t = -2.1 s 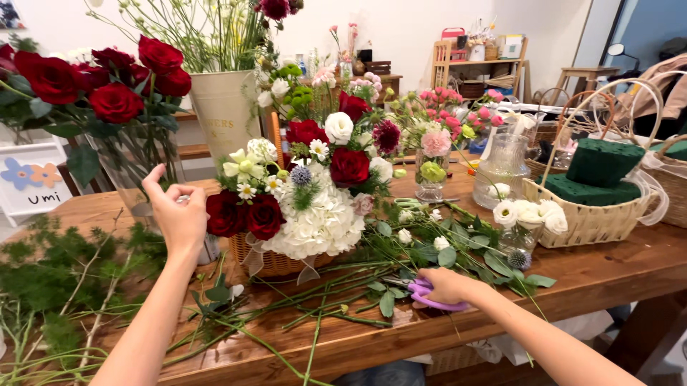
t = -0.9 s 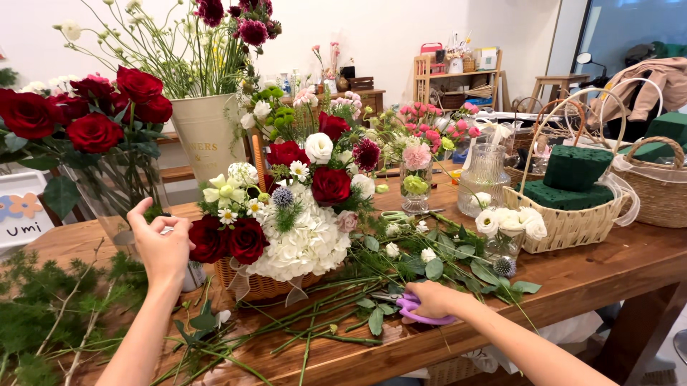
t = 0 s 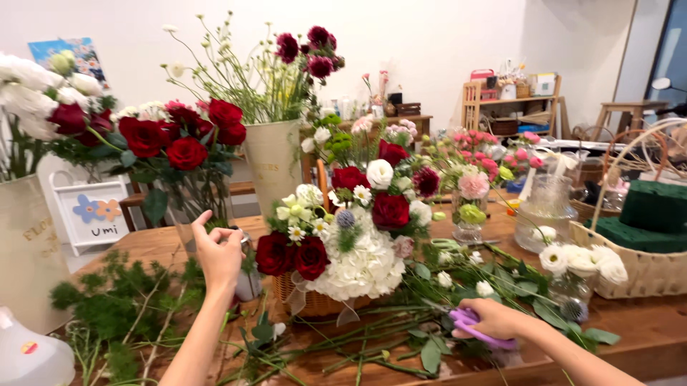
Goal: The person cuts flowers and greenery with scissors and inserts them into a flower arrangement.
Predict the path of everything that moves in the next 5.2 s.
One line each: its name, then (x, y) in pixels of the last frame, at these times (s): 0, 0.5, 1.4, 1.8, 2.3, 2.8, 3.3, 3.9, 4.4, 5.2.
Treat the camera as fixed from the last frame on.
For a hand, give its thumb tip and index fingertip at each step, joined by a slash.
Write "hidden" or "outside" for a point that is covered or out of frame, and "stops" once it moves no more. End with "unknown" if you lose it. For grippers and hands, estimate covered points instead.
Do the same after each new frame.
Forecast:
purple-handled scissors: (462, 320) (440, 308) (472, 318) (474, 315) (466, 318) (500, 208) (509, 144) (513, 165) (483, 146) (449, 101)
left hand: (237, 231)/(211, 211) (216, 231)/(203, 215) (226, 233)/(214, 215) (231, 234)/(219, 215) (223, 247)/(216, 230) (246, 191)/(254, 185) (303, 158)/(310, 153) (277, 159)/(283, 154) (270, 150)/(280, 151) (296, 142)/(304, 146)
right hand: (451, 336)/(458, 321) (435, 328)/(435, 308) (471, 342)/(474, 325) (471, 339)/(470, 321) (464, 341)/(463, 323) (496, 218)/(501, 217) (486, 153)/(495, 138) (492, 165)/(496, 167) (466, 151)/(465, 149) (433, 107)/(433, 103)

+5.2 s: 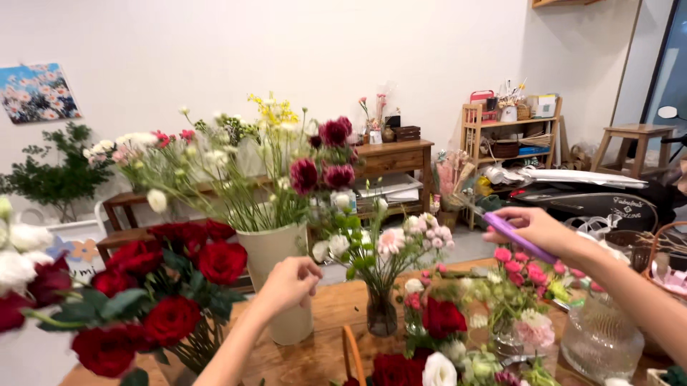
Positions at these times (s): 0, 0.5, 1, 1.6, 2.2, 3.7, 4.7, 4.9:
purple-handled scissors: (505, 228) (479, 245) (421, 267) (417, 281) (424, 291) (404, 291) (492, 299) (549, 340)
small green button chrysanthemum: hidden hidden hidden hidden (361, 280) (344, 291) (222, 367) outside
left hand: (313, 278)/(322, 282) (323, 290)/(330, 291) (334, 278)/(339, 275) (352, 312)/(355, 313) (370, 298)/(361, 286) (348, 297)/(345, 289) (229, 374)/(228, 356) outside
right hand: (486, 238)/(481, 223) (464, 259)/(461, 245) (417, 282)/(408, 263) (412, 297)/(404, 283) (420, 305)/(419, 298) (395, 300)/(401, 300) (468, 306)/(468, 279) (531, 337)/(526, 318)

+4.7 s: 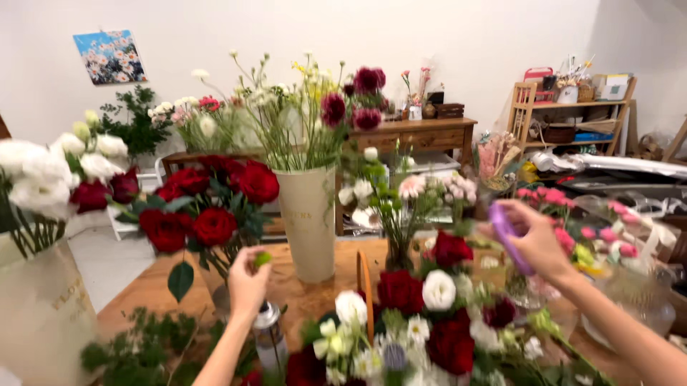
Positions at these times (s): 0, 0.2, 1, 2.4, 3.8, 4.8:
purple-handled scissors: (505, 229) (553, 269) (527, 379) stops
small green button chrysanthemum: (262, 258) (243, 296) (350, 364) (314, 357) (351, 337) (348, 330)
left hand: (267, 265)/(266, 251) (249, 297)/(246, 285) (351, 366)/(349, 354) (327, 347)/(325, 344) (349, 333)/(349, 325) (349, 334)/(346, 322)
right hand: (481, 232)/(486, 211) (536, 264)/(536, 250) (513, 373)/(512, 363) (516, 373)/(512, 363) (518, 374)/(516, 364) (515, 376)/(512, 359)

